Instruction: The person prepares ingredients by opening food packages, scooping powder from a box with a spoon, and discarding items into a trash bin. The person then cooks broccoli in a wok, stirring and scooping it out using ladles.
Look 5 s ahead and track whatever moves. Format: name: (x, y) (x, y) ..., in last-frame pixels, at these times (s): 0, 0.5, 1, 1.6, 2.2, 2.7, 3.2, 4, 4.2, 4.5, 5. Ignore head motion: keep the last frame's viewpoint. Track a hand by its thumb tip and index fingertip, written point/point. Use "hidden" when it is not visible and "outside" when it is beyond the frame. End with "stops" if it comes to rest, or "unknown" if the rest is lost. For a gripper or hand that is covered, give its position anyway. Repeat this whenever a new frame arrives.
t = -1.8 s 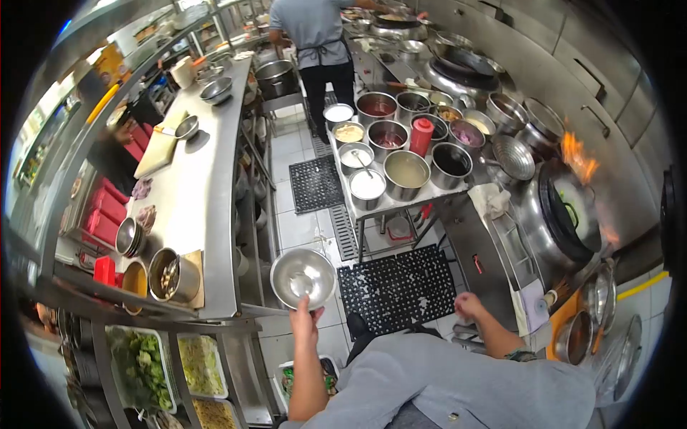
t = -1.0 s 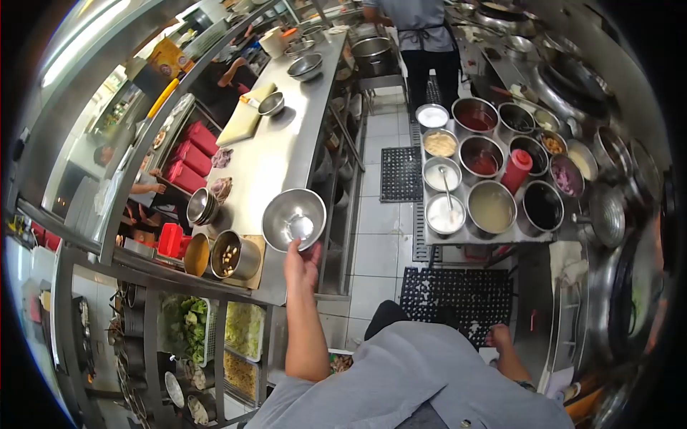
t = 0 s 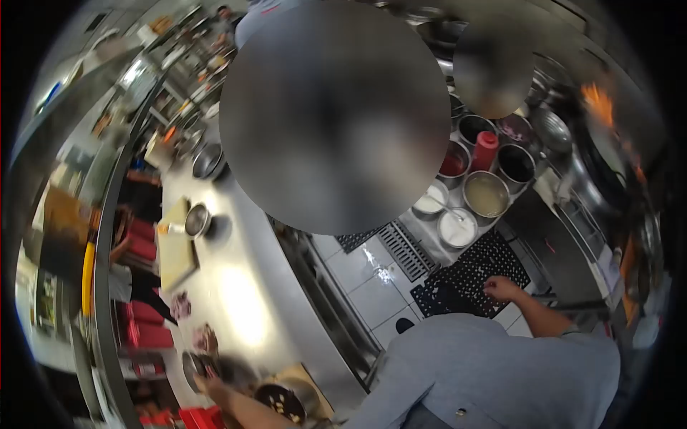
long steel ladle with wooden grip: (654, 233) (654, 233) (654, 233) (659, 224) (659, 203) (642, 170) (644, 168) (653, 174) (649, 173) (648, 175) (658, 186)
left hand: (193, 369)/(196, 369) (251, 299)/(238, 300) (392, 253)/(386, 243) (515, 242)/(505, 254) (565, 207)/(564, 204) (579, 177)/(578, 175) (582, 172)/(580, 170) (575, 175)/(572, 173) (606, 174)/(606, 169) (629, 186)/(627, 182) (627, 187)/(624, 184)
right hand: (486, 291)/(487, 289) (491, 222)/(489, 216) (543, 256)/(542, 254) (658, 247)/(659, 246) (655, 250)/(656, 245) (643, 209)/(645, 200) (644, 206)/(642, 200) (656, 221)/(655, 204) (648, 214)/(648, 200) (642, 214)/(644, 202) (651, 229)/(652, 213)

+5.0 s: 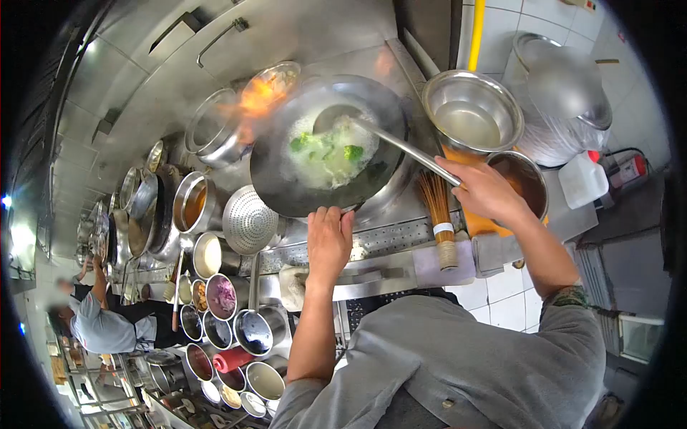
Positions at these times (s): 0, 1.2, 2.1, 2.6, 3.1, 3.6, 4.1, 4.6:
long steel ladle with wooden grip: (399, 145) (388, 125) hidden hidden (457, 149) stops
folded beige cloth: (293, 286) (296, 284) (319, 408) outside (327, 398) (331, 373) (341, 399) (335, 398)
broccoli florets: (327, 149) (339, 140) stops
left hand: (350, 216)/(343, 217) (309, 284)/(290, 283) (310, 416)/(309, 397) outside/(309, 416) (324, 399)/(317, 383) (325, 382)/(316, 373) (339, 401)/(334, 392) (328, 401)/(328, 390)
right hand: (461, 190)/(441, 157) (469, 147)/(444, 126) (378, 291)/(377, 291) outside (322, 405)/(308, 398) (329, 379)/(323, 370) (331, 410)/(330, 403) (324, 404)/(323, 399)

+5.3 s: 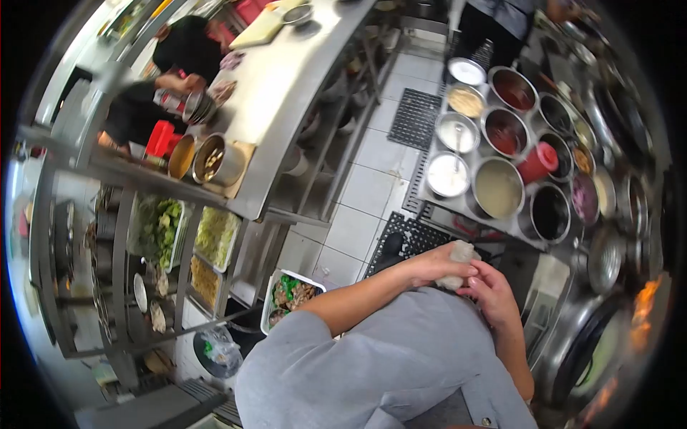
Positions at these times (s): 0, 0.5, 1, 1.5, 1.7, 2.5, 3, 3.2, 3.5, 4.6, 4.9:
long steel ladle with wooden grip: outside outside outside outside outside outside hidden hidden hidden hidden (647, 275)
folded beige cloth: (458, 264) (419, 210) (440, 204) (520, 301) (539, 335) (567, 355) (565, 332) (564, 321) (563, 309) (577, 353) (568, 333)
broccoli florets: (589, 367) (589, 367) (589, 367) (589, 367) (589, 367) (589, 367) (590, 358) (592, 350) (595, 323) (598, 261) (598, 261)
left hand: (474, 271)/(478, 263) (412, 202)/(423, 194) (438, 189)/(450, 186) (545, 304)/(544, 306) (571, 335)/(563, 341) (587, 366)/(578, 371) (590, 345)/(583, 352) (593, 330)/(583, 340) (595, 308)/(584, 326) (595, 363)/(591, 365) (593, 338)/(588, 337)
right hand: (470, 278)/(465, 260) (430, 204)/(430, 192) (446, 234)/(450, 222) (541, 421)/(547, 417) outside outside outside unknown

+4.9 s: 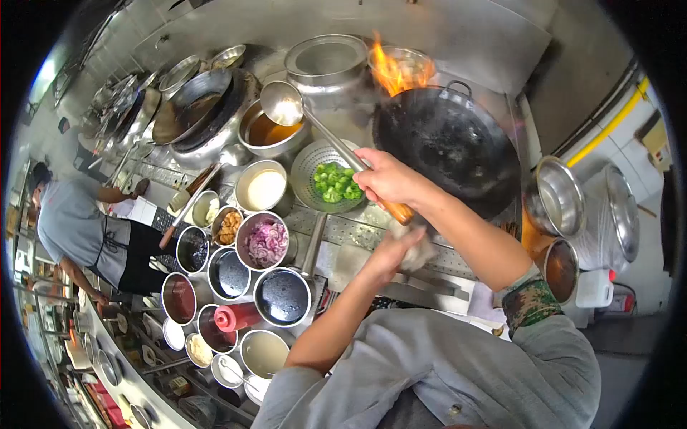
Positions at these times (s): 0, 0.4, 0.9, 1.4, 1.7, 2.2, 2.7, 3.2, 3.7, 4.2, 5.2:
long steel ladle with wooden grip: (333, 143) (314, 140) (450, 143) (510, 174) (443, 234) (327, 374) (325, 388) (465, 260) (521, 192) (346, 197) (316, 222)
black wok with loop handles: (445, 152) (445, 152) (445, 152) (445, 152) (445, 152) (445, 152) (445, 152) (445, 152) (450, 173) (452, 160) (452, 160)
folded beige cloth: (413, 247) (368, 271) (369, 270) (360, 265) (358, 270) stops
left hand: (419, 229)/(418, 224) (377, 270)/(363, 261) (383, 273)/(362, 254) (385, 278)/(353, 261) (387, 307)/(365, 294) (349, 369)/(338, 364) (344, 376)/(335, 371) (375, 342)/(366, 334) (484, 229)/(477, 225) (404, 272)/(394, 245) (307, 218)/(282, 206)
right hand: (355, 179)/(348, 159) (333, 170)/(329, 164) (491, 198)/(474, 176) (533, 231)/(525, 208) (516, 298)/(487, 273) (400, 406)/(377, 381) (392, 420)/(374, 397) (507, 323)/(484, 296) (532, 231)/(532, 206) (402, 252)/(390, 220) (354, 267)/(348, 243)

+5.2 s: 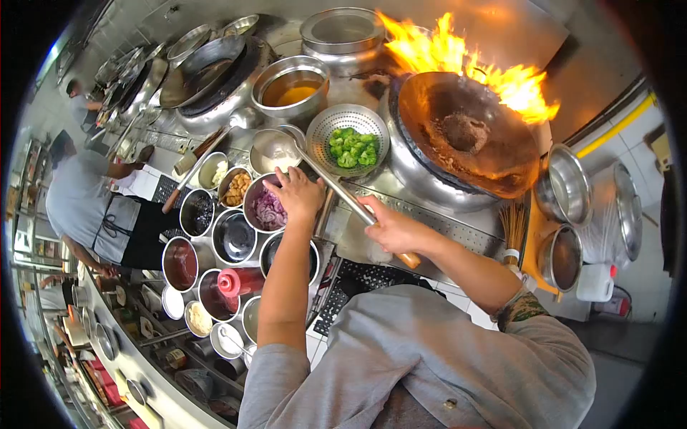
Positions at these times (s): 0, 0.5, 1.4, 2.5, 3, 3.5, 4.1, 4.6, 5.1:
long steel ladle with wooden grip: (331, 182) (332, 184) (336, 180) (331, 180) (344, 179) (514, 171) (535, 182) (553, 175) (458, 131)
perforated steel strainer: (348, 140) (348, 140) (348, 140) (348, 140) (352, 140) (349, 148) (365, 122) (451, 84) (352, 119)
broccoli florets: (353, 148) (353, 148) (353, 148) (353, 148) (353, 148) (363, 154) (389, 132) (469, 131) (469, 131)
left hand: (320, 180)/(294, 167) (322, 183)/(294, 168) (323, 185)/(295, 168) (336, 254)/(312, 232) (334, 239)/(314, 218) (352, 210)/(355, 211) (403, 259)/(390, 241) (414, 157)/(413, 129) (338, 208)/(344, 205)
right hand: (369, 229)/(363, 205) (372, 230)/(363, 203) (376, 233)/(367, 205) (369, 228)/(360, 202) (400, 224)/(382, 206) (522, 224)/(519, 198) (549, 227)/(541, 212) (561, 241)/(566, 209) (483, 204)/(480, 165)

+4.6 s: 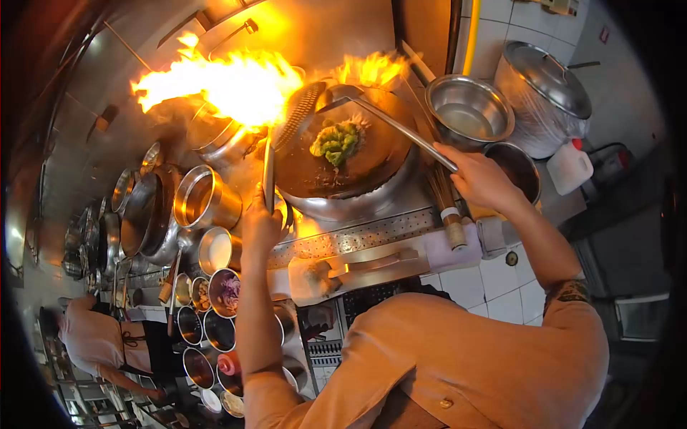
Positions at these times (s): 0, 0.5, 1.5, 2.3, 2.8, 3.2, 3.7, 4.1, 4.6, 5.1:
long steel ladle with wooden grip: (399, 129) (276, 173) (352, 133) (424, 158) (418, 147) (416, 163) (398, 142) (399, 148) (433, 137) (395, 183)
black wok with loop handles: (343, 140) (343, 140) (343, 140) (342, 147) (341, 158) (337, 137) (342, 154) (344, 138) (339, 150) (366, 172)
folded beige cloth: (312, 279) (312, 279) (319, 275) (358, 216) (356, 229) (349, 203) (363, 244) (360, 212) (350, 225) (347, 258)
perforated steel strainer: (297, 116) (237, 203) (257, 215) stops
broccoli florets: (336, 142) (336, 142) (336, 142) (339, 142) (325, 135) (331, 137) (323, 112) (330, 127) (326, 146) (336, 163)
left hand: (276, 209)/(264, 189) (252, 277)/(256, 272) (323, 276)/(310, 273) (352, 193)/(360, 188) (344, 209)/(350, 206) (342, 186)/(349, 183) (354, 226)/(363, 216) (356, 208)/(365, 201) (342, 212)/(355, 206) (342, 242)/(352, 235)
right hand: (457, 177)/(440, 145) (332, 213)/(314, 182) (397, 173)/(386, 144) (498, 198)/(477, 171) (492, 173)/(471, 152) (485, 205)/(466, 178) (470, 175)/(449, 152) (466, 172)/(443, 155) (478, 186)/(464, 158) (428, 183)/(425, 189)

